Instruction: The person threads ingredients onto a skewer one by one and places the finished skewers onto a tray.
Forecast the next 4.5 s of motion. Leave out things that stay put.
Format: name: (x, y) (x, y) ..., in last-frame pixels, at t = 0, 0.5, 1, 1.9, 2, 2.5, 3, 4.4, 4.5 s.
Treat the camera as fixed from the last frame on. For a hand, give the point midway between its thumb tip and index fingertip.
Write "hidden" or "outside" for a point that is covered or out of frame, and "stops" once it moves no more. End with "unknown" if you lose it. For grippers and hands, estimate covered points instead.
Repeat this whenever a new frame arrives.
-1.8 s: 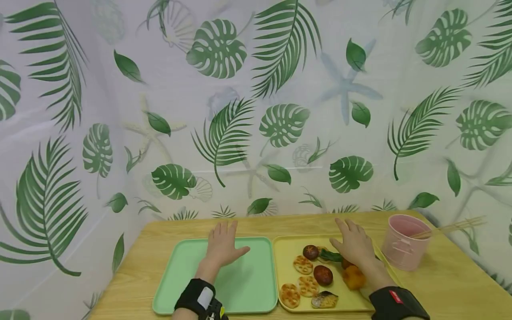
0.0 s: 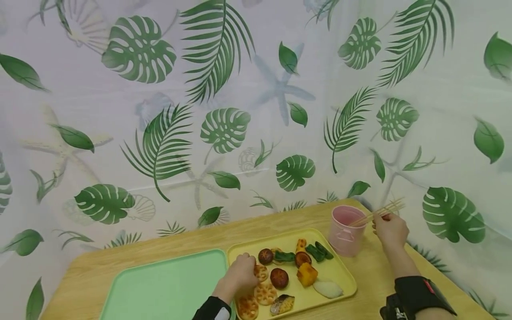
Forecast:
wooden skewer: hidden (377, 212) (398, 189) (264, 273) (249, 283) (247, 280) (246, 275) (242, 276) (242, 277)
grilled lotus root slice: (261, 272) (246, 265) (239, 261) (223, 254) (222, 253) (224, 252) (225, 251) (201, 249) (201, 249)
left hand: (264, 265) (253, 259) (246, 253) (233, 247) (232, 247) (233, 247) (234, 246) (211, 245) (211, 245)
right hand: (374, 212) (368, 213) (386, 187) (257, 272) (254, 275) (254, 274) (253, 270) (269, 287) (269, 288)

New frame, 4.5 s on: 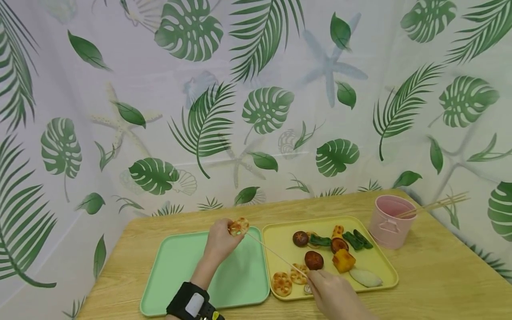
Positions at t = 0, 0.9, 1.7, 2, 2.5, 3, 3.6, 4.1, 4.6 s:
wooden skewer: (280, 258) (278, 256) (278, 254) (277, 251) (273, 250) (268, 242) (262, 235) (269, 236) (295, 231)
grilled lotus root slice: (238, 228) (238, 227) (242, 228) (241, 229) (246, 229) (252, 229) (258, 232) (266, 237) (300, 238)
left hand: (248, 224) (247, 224) (253, 226) (253, 227) (256, 227) (262, 227) (267, 231) (276, 235) (304, 238)
right hand: (306, 271) (305, 271) (303, 265) (303, 263) (298, 262) (299, 256) (293, 256) (295, 253) (324, 251)

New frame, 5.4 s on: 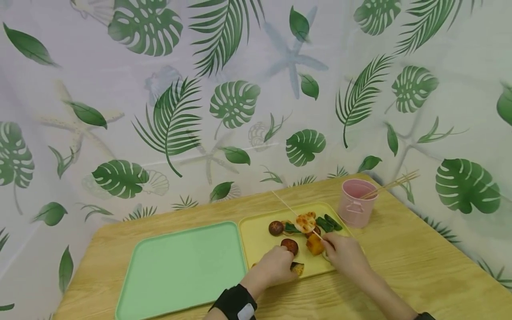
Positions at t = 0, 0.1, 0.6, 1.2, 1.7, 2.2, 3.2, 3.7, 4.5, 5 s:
wooden skewer: (301, 218) (301, 219) (300, 220) (294, 222) (279, 225) (271, 237) (263, 253) (264, 253) (260, 250) (257, 244)
grilled lotus root slice: (306, 222) (305, 223) (305, 226) (300, 228) (285, 231) (281, 244) (273, 260) (275, 260) (268, 255) (264, 248)
grilled fish piece: (297, 268) (297, 269) (297, 270) (291, 259) (260, 241) (236, 226) (225, 220) (227, 220) (234, 227) (244, 230)
left hand: (297, 264) (298, 267) (296, 263) (290, 254) (267, 237) (244, 224) (234, 219) (234, 220) (239, 229) (247, 232)
right hand: (323, 233) (324, 235) (324, 237) (320, 239) (304, 243) (300, 254) (296, 267) (297, 268) (290, 263) (285, 257)

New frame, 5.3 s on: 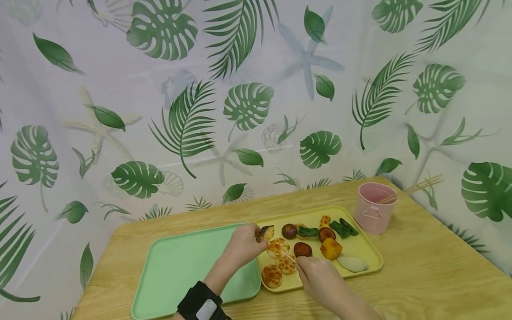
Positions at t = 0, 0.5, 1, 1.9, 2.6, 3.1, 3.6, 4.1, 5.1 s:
wooden skewer: (270, 244) (280, 242) (329, 220) (335, 232) (315, 234) (288, 248) (284, 249) stops
grilled lotus root slice: (278, 249) (289, 248) (335, 226) (341, 238) (324, 239) (300, 258) (294, 257) (296, 258) (289, 254)
grilled fish piece: (266, 233) (276, 233) (321, 212) (327, 225) (307, 228) (282, 246) (278, 245) (280, 246) (274, 242)
green pepper piece: (308, 232) (308, 232) (308, 232) (311, 234) (272, 219) (244, 218) stops
left hand: (271, 232) (282, 231) (301, 221) (308, 231) (277, 219) (252, 217) stops
right hand: (300, 258) (310, 256) (354, 241) (363, 250) (344, 250) (323, 265) (318, 265) (320, 267) (311, 263)

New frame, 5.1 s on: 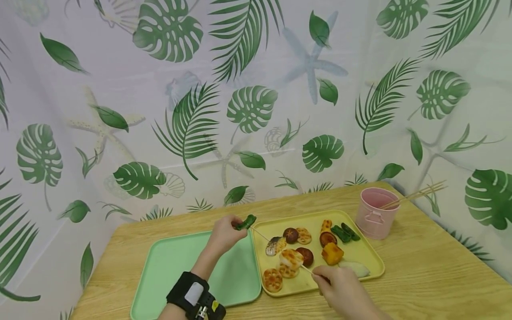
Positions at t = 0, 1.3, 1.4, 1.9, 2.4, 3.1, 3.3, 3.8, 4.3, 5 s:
wooden skewer: (284, 252) (278, 248) (278, 246) (280, 241) (282, 242) (338, 232) (359, 231) (365, 233) (368, 237) (364, 238)
grilled lotus root slice: (291, 258) (286, 253) (285, 252) (284, 246) (287, 247) (345, 238) (367, 238) (372, 240) (378, 246) (374, 246)
grilled fish piece: (276, 246) (271, 240) (271, 239) (273, 235) (275, 236) (332, 228) (355, 228) (359, 230) (363, 233) (359, 234)
green pepper piece: (246, 222) (255, 227) (257, 228) (262, 225) (265, 225) (321, 218) (343, 219) (348, 219) (351, 222) (346, 222)
left hand: (254, 222) (261, 227) (263, 227) (269, 226) (272, 225) (287, 228) (289, 232) (327, 239) (337, 228) (334, 234)
right hand: (314, 268) (307, 261) (307, 262) (304, 257) (307, 259) (362, 249) (382, 251) (390, 254) (397, 261) (394, 261)

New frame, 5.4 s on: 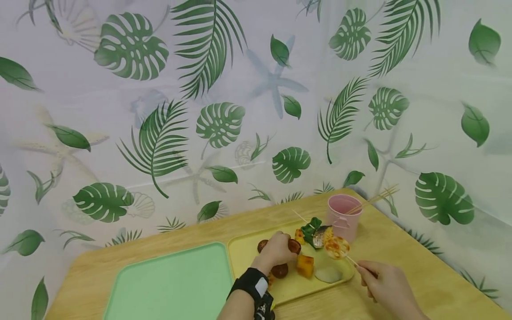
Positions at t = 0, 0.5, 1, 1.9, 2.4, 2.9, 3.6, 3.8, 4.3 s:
wooden skewer: (327, 239) (319, 238) (290, 245) (263, 263) (263, 263) (264, 264) (263, 269) (261, 269) (258, 272)
grilled lotus root slice: (337, 247) (327, 245) (301, 253) (275, 269) (275, 270) (275, 271) (273, 273) (272, 274) (270, 278)
grilled fish piece: (322, 236) (313, 234) (286, 242) (259, 261) (259, 263) (259, 263) (258, 268) (257, 268) (254, 271)
green pepper piece: (311, 228) (302, 225) (272, 236) (244, 255) (244, 257) (245, 257) (243, 261) (242, 262) (240, 265)
brown mushroom cap: (294, 246) (273, 238) (235, 239) (216, 244) (218, 245) (218, 246) (221, 251) (220, 252) (218, 256)
left hand: (298, 240) (282, 234) (247, 232) (230, 239) (229, 239) (230, 240) (233, 244) (233, 245) (231, 251)
right hand: (353, 257) (345, 254) (319, 260) (298, 272) (299, 273) (298, 273) (296, 277) stops

